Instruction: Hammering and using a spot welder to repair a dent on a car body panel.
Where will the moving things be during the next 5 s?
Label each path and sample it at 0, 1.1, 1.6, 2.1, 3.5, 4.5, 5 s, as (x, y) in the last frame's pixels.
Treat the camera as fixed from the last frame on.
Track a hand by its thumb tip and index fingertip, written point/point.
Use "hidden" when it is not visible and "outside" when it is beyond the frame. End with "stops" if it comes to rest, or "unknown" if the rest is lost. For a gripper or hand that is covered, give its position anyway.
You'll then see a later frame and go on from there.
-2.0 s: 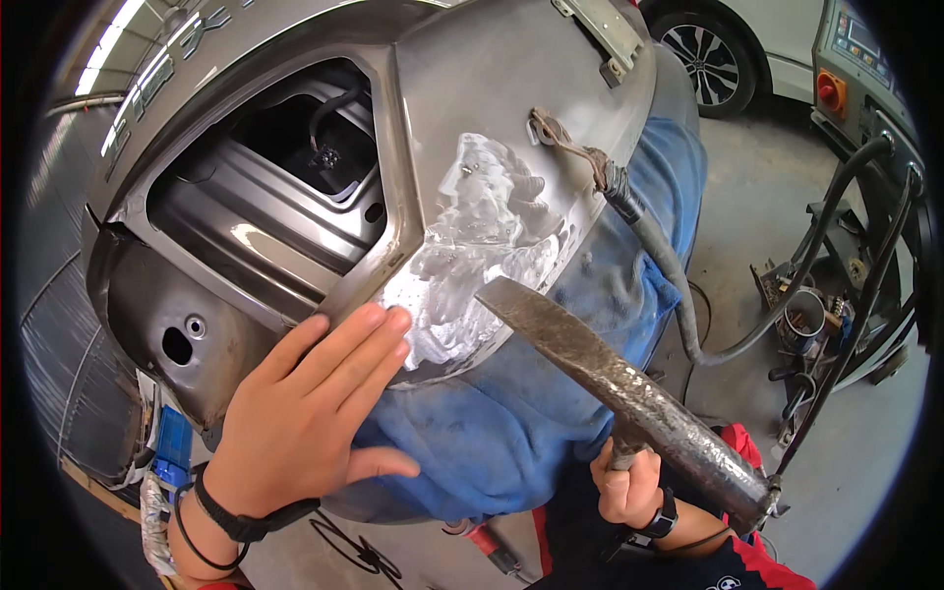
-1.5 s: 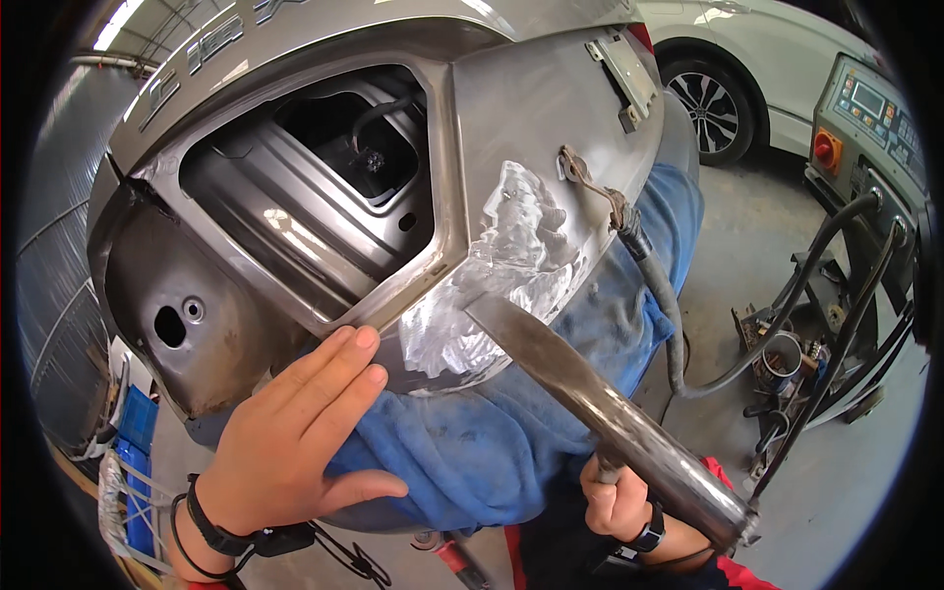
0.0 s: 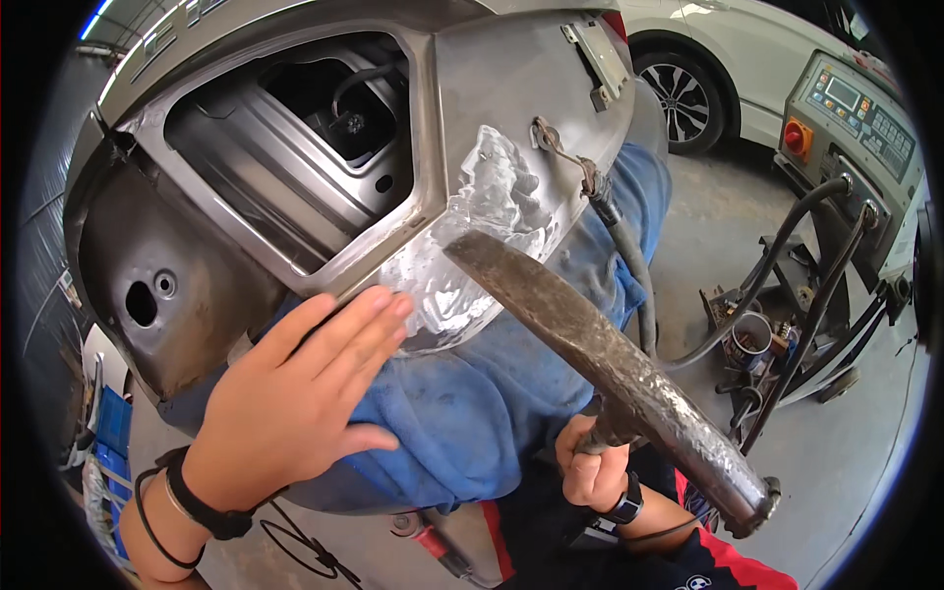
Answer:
steel body hammer: (619, 381) (610, 403) (590, 407) (580, 409) (623, 377) (612, 387) (591, 395)
left hand: (393, 443)/(385, 332) (494, 402)/(503, 290) (501, 380)/(496, 276) (459, 410)/(460, 311) (510, 360)/(515, 273) (490, 382)/(495, 282) (458, 398)/(459, 303)
right hand: (585, 450)/(572, 451) (603, 459)/(593, 446) (555, 443)/(566, 427) (558, 434)/(562, 423) (600, 424)/(578, 419) (603, 435)/(581, 442) (567, 449)/(566, 440)

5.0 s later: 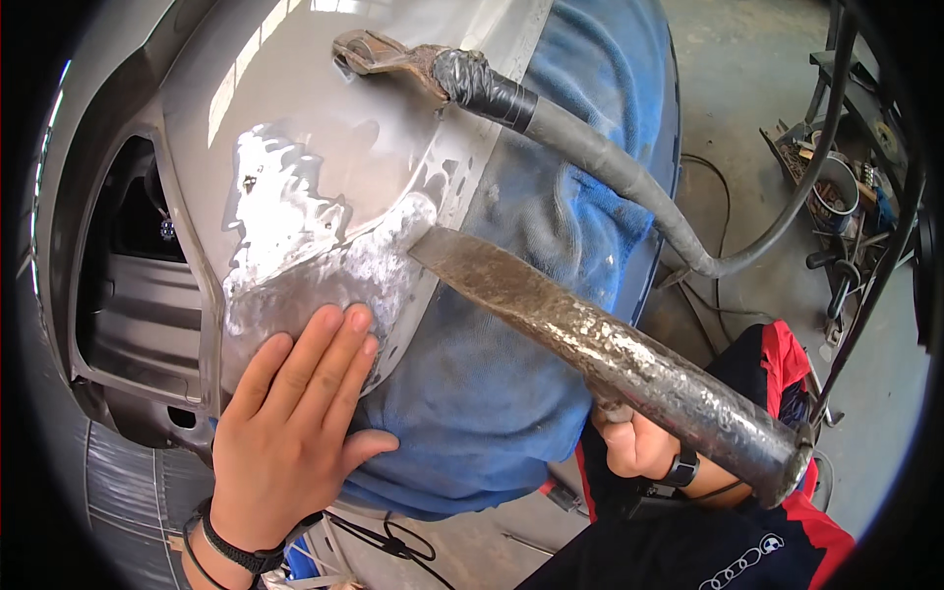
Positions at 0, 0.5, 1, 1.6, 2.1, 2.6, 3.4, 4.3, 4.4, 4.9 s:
steel body hammer: (617, 358) (602, 376) (608, 426) hidden (877, 401) (844, 349) stops
slide hammer dent puller welding gun: (529, 543) (529, 543) (529, 543) (529, 543) (529, 543) (529, 543) (580, 555) (550, 585) outside hidden
left hand: (396, 444)/(358, 341) (409, 459)/(381, 351) (417, 475)/(386, 364) (423, 499)/(325, 412) unknown
right hand: (589, 437)/(596, 415) (608, 429)/(596, 422) (572, 441)/(583, 416) (853, 484)/(841, 505) (869, 420)/(866, 434) (796, 427)/(787, 421) (649, 462)/(647, 450) outside outside unknown

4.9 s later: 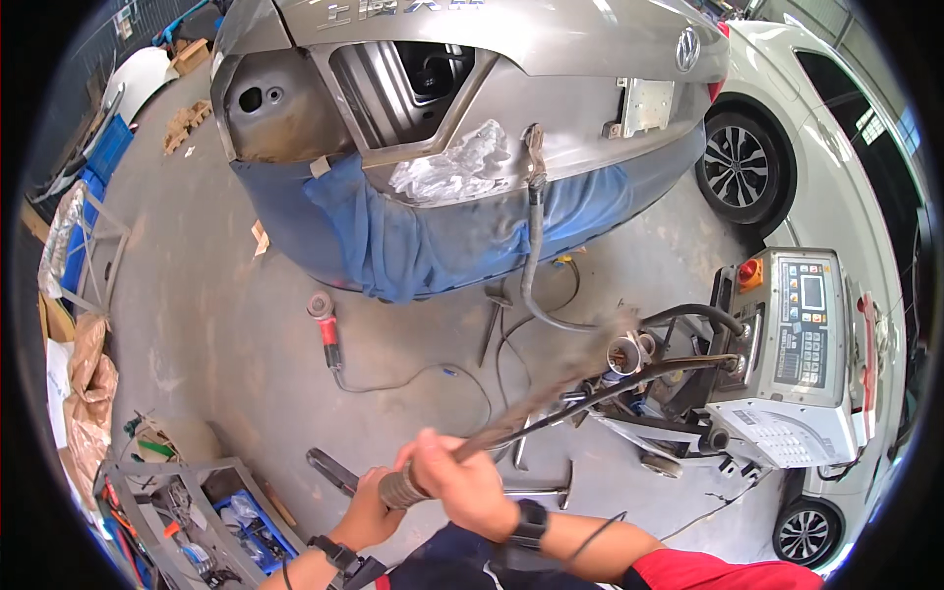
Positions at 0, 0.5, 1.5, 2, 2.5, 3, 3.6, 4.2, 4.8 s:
slide hammer dent puller welding gun: (465, 450) (579, 400) (497, 347) (491, 373) (493, 339) (502, 332) (488, 342) stops
left hand: (407, 508)/(402, 479) (432, 494)/(448, 503) (570, 536)/(573, 518) (566, 514)/(574, 507) (574, 512)/(578, 506) (562, 504)/(572, 501) (568, 511)/(573, 504) (567, 510)/(569, 500) (573, 526)/(573, 514)
right hand: (420, 434)/(413, 473) (555, 371)/(547, 427) (507, 316)/(507, 346) unknown

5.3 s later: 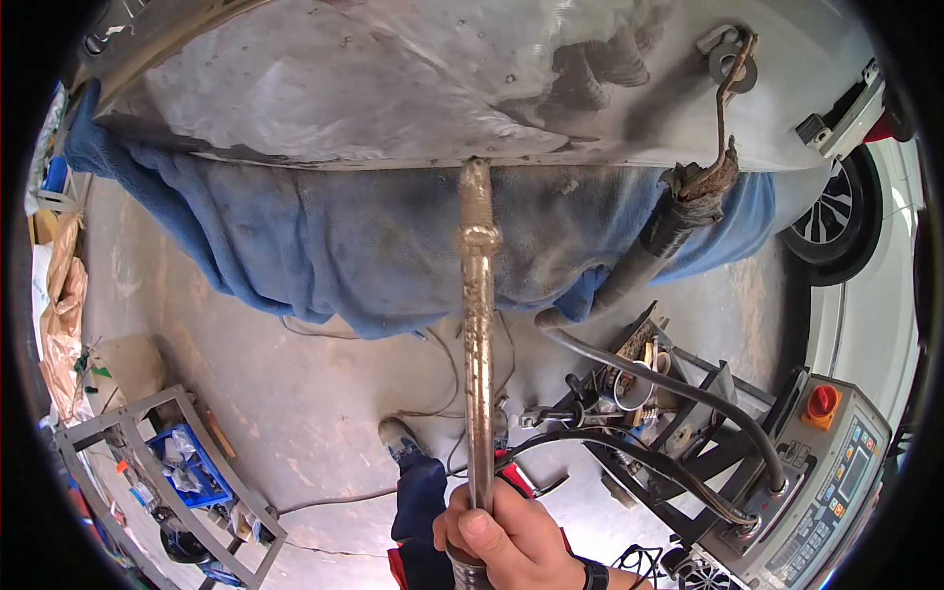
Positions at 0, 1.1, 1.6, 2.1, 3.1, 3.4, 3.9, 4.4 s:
slide hammer dent puller welding gun: (479, 398) (467, 391) (481, 398) (524, 397) (498, 389) (492, 397) (523, 403) (511, 390)
left hand: outside outside/(502, 587) outside/(504, 573) outside outside outside outside outside
right hand: (470, 520)/(459, 531) (448, 509)/(443, 477) (504, 493)/(486, 532) (500, 508)/(466, 540) (449, 498)/(445, 480) (448, 501)/(434, 502) (461, 497)/(458, 500) (444, 500)/(448, 508)

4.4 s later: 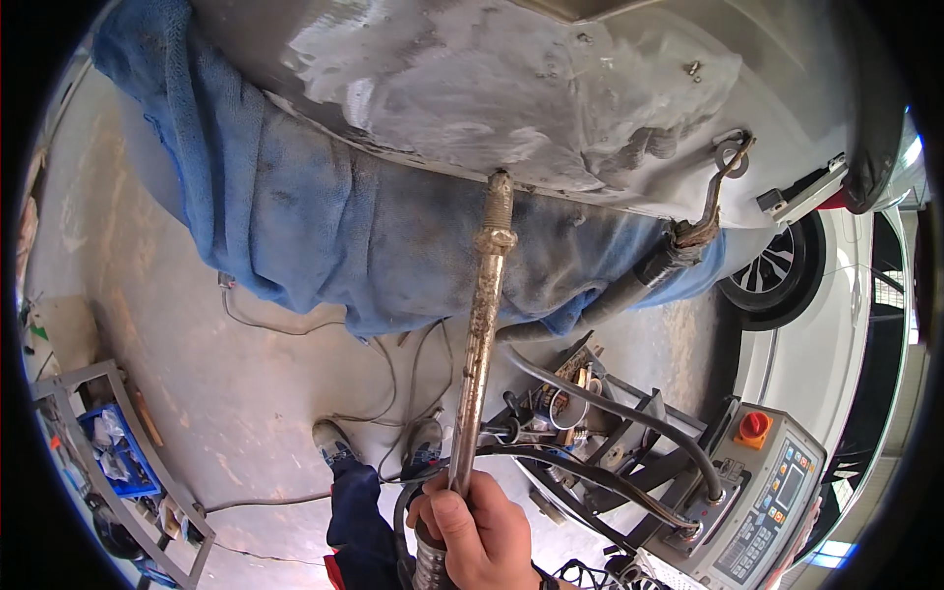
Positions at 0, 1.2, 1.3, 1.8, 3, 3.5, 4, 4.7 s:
slide hammer dent puller welding gun: (472, 398) (467, 404) (458, 400) (452, 403) (498, 406) (481, 406) (475, 408) (464, 402)
right hand: (441, 496)/(438, 505) (446, 498)/(448, 500) (438, 501)/(440, 500) (451, 496)/(431, 505) (508, 490)/(480, 529) (440, 508)/(456, 492) (483, 500)/(452, 526) (434, 523)/(438, 521)

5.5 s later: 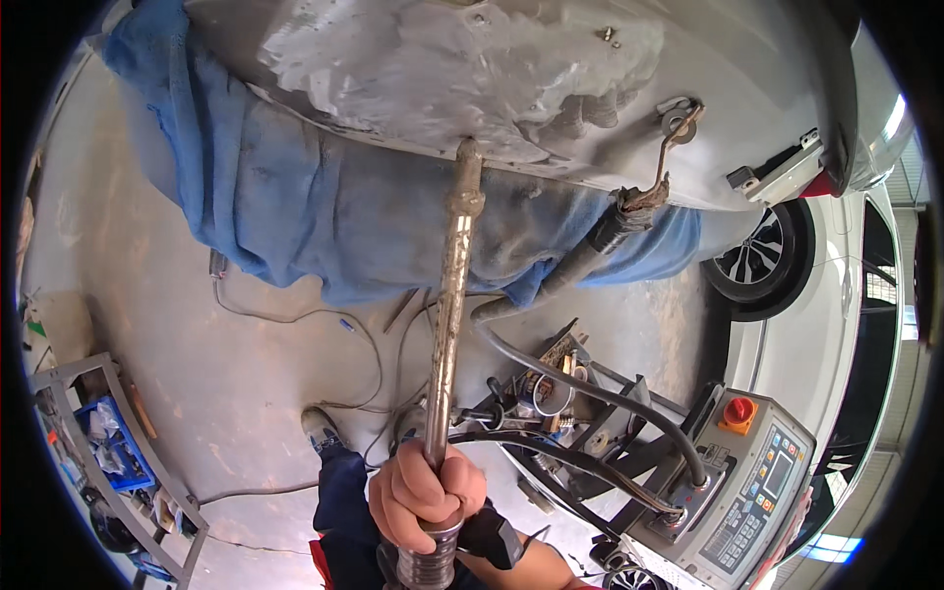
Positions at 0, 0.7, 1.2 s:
right hand: (448, 467)/(417, 501) (391, 463)/(397, 458) (430, 466)/(409, 483)

